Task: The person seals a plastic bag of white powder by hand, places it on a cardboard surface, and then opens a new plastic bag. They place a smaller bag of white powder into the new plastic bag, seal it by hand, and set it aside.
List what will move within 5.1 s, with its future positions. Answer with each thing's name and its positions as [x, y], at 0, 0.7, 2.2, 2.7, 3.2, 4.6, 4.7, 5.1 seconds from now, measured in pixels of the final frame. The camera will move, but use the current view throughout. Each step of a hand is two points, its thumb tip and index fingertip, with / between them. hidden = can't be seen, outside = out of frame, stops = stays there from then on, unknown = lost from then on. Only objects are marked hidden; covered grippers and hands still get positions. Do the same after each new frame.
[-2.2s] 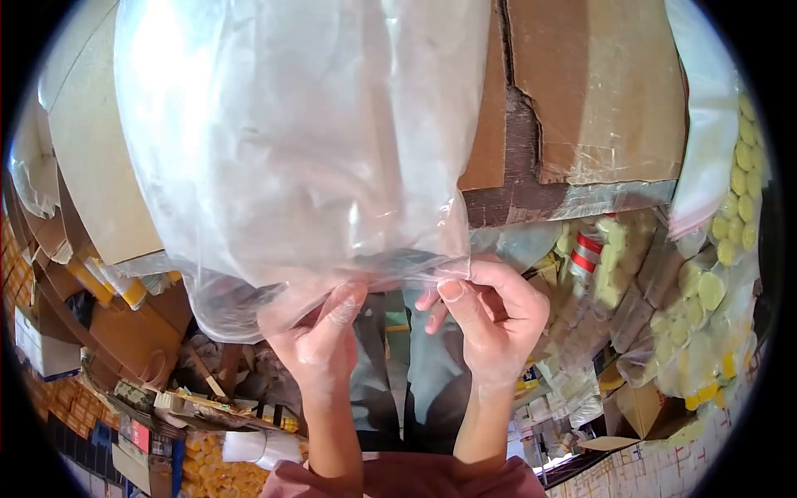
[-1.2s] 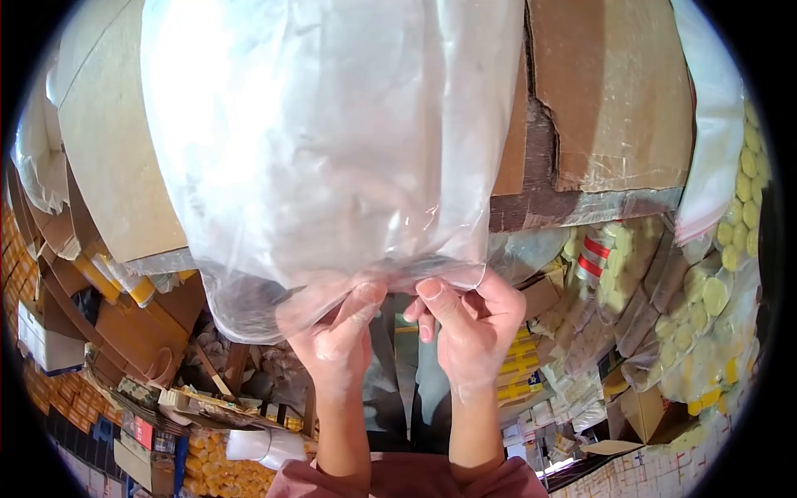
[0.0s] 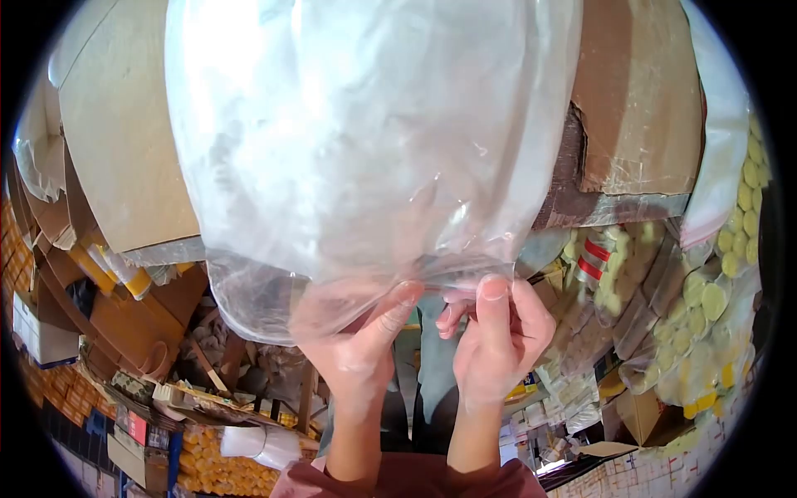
double-bagged white powder pouch: [371, 134] [383, 138] [421, 103] [432, 91] [439, 80] [396, 32] stops
left hand: [405, 294]/[387, 272] [436, 286]/[438, 269] [357, 290]/[352, 268] [300, 283]/[307, 264] [244, 282]/[248, 269] [176, 334]/[146, 288] [226, 309]/[173, 255] unknown
right hand: [487, 284]/[462, 285] [485, 271]/[467, 279] [522, 255]/[499, 285] [523, 254]/[503, 270] [535, 250]/[518, 266] [659, 281]/[664, 247] [648, 271]/[679, 221] unknown

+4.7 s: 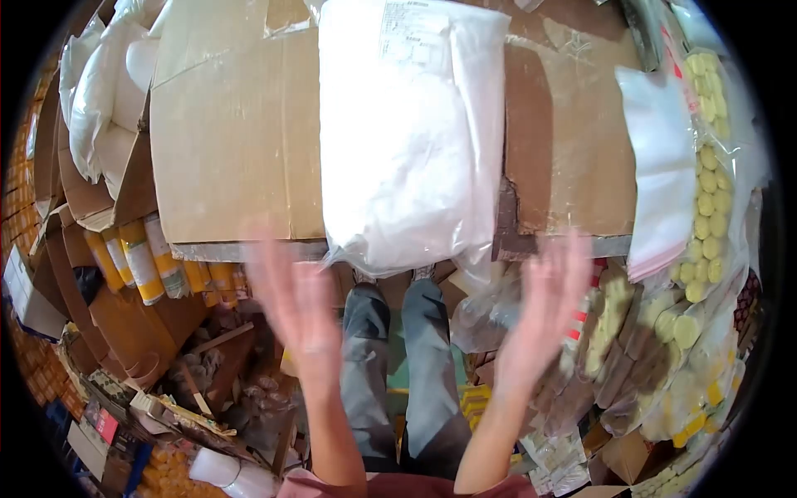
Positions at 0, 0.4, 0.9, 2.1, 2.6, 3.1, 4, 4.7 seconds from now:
double-bagged white powder pouch: [411, 134] [411, 134] [412, 131] hidden [94, 98] stops
left hand: [305, 267]/[273, 233] [214, 101]/[168, 45] [412, 85]/[364, 111] unknown
right hand: [551, 263]/[579, 235] [660, 132]/[664, 102] [435, 89]/[501, 86] unknown

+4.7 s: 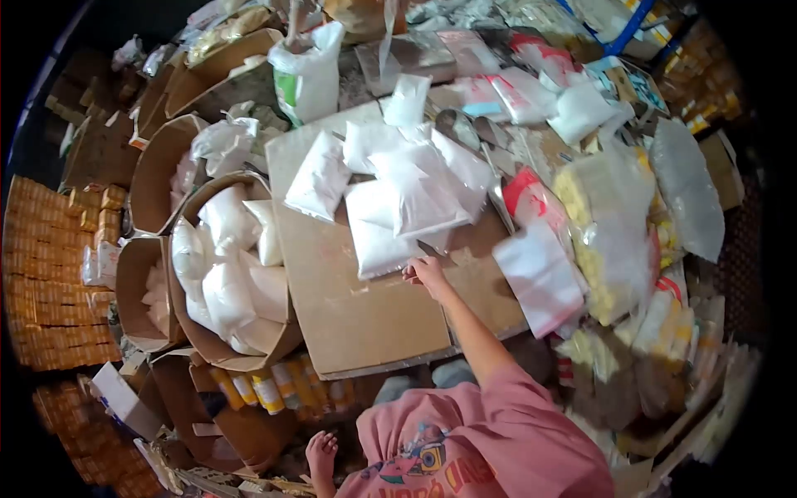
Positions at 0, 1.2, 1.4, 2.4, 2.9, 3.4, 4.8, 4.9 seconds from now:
small labeled bag of white powder: [422, 192] [424, 190] [422, 205] [404, 338] [399, 333] [401, 324] [396, 350] [397, 350]
left hand: [319, 437]/[323, 433] [355, 449]/[358, 446] [357, 439]/[353, 433] [387, 369]/[374, 360] [369, 330]/[366, 325] [365, 303]/[368, 303] [378, 381]/[368, 377] [381, 381]/[373, 374]
right hand: [410, 260]/[411, 271] [436, 215]/[440, 222] [439, 224]/[444, 233] [446, 357]/[449, 357] [431, 316]/[436, 312] [429, 293]/[430, 291] [434, 365]/[431, 358] [432, 367]/[426, 359]

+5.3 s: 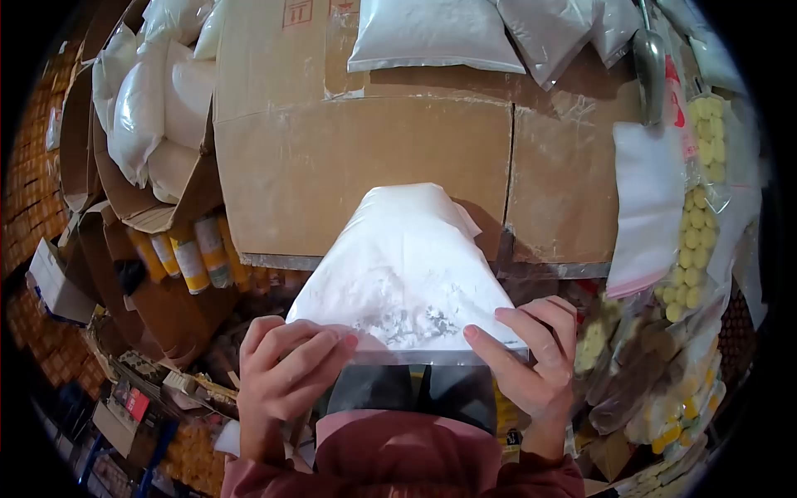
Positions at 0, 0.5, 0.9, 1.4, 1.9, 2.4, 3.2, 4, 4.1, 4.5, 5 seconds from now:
small labeled bag of white powder: [405, 274] [402, 278] [397, 271] [402, 266] [401, 263] [401, 267] [409, 260] [402, 257] [401, 256] [395, 256] [390, 258]
left hand: [336, 357]/[349, 342] [368, 399]/[376, 387] [373, 367]/[371, 360] [395, 370]/[396, 352] [381, 373]/[380, 341] [385, 407]/[390, 389] [313, 331]/[312, 313] [310, 342]/[307, 336] [305, 343]/[303, 334] [303, 346]/[301, 339] [292, 343]/[291, 334]
right hand: [488, 346]/[474, 334] [445, 383]/[448, 380] [447, 366]/[443, 356] [433, 357]/[435, 336] [407, 373]/[400, 319] [397, 345]/[385, 291] [480, 364]/[477, 346] [443, 385]/[456, 353] [443, 370]/[456, 341] [396, 367]/[385, 348] [426, 328]/[419, 310]

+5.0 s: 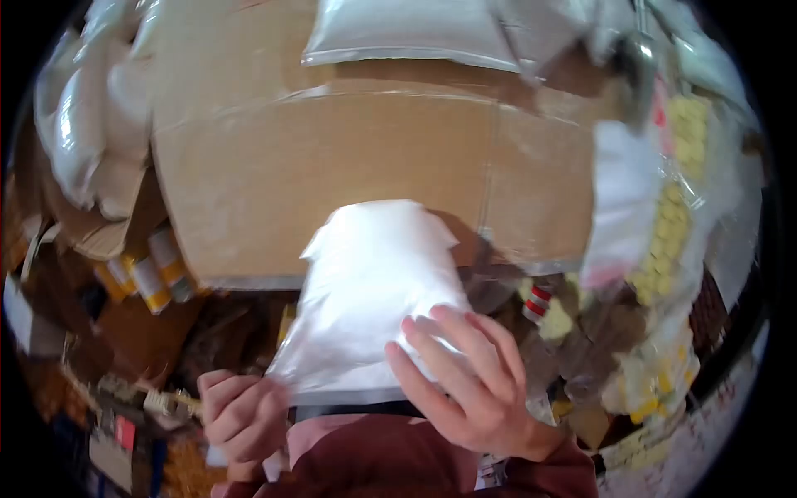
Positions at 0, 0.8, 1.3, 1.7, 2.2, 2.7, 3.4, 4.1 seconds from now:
small labeled bag of white powder: [376, 301] [376, 269] [395, 140] [384, 149] [399, 167] [391, 149] stops
empty clear zip bag: [623, 199] [623, 199] [623, 199] [623, 199] [623, 199] [623, 199] [619, 215] [623, 217]
left hand: [281, 397]/[280, 391] [277, 364]/[275, 345] [325, 302]/[340, 279] [437, 125]/[466, 78] [484, 177]/[502, 140] [592, 281]/[606, 279] stops
right hand: [423, 374]/[415, 357] [517, 335]/[536, 319] [498, 285]/[508, 278] [455, 164]/[464, 138] [581, 235]/[586, 229] [585, 294]/[587, 291] [588, 292]/[588, 287] [587, 298]/[586, 294]

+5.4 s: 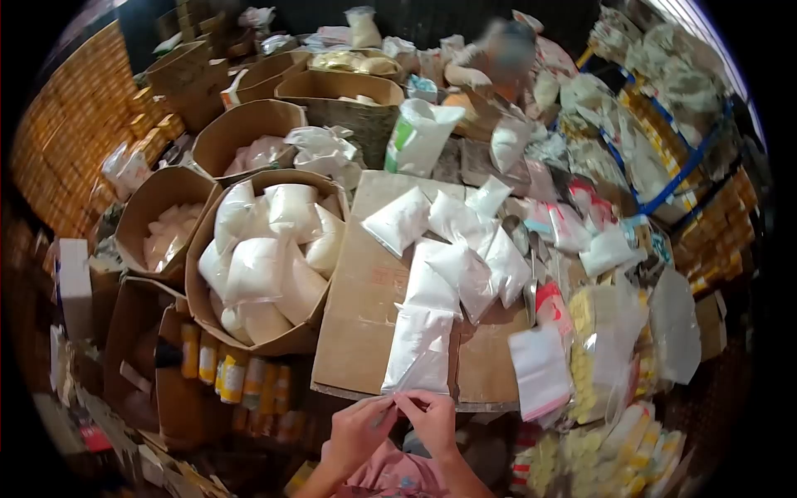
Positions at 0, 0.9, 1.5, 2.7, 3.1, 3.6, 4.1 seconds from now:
empty clear zip bag: [408, 380] [370, 380] [358, 364] [377, 374] [389, 380] [385, 395] [385, 397]
left hand: [395, 411]/[392, 399] [351, 401]/[355, 394] [349, 398]/[351, 391] [329, 385]/[315, 373] [357, 416]/[350, 421] [349, 420]/[333, 416] [364, 446]/[363, 442]
right hand: [400, 397]/[398, 395] [368, 393]/[361, 389] [357, 392]/[362, 400] [375, 391]/[387, 396] [405, 386]/[410, 395] [398, 398]/[410, 406] [401, 395]/[415, 394]

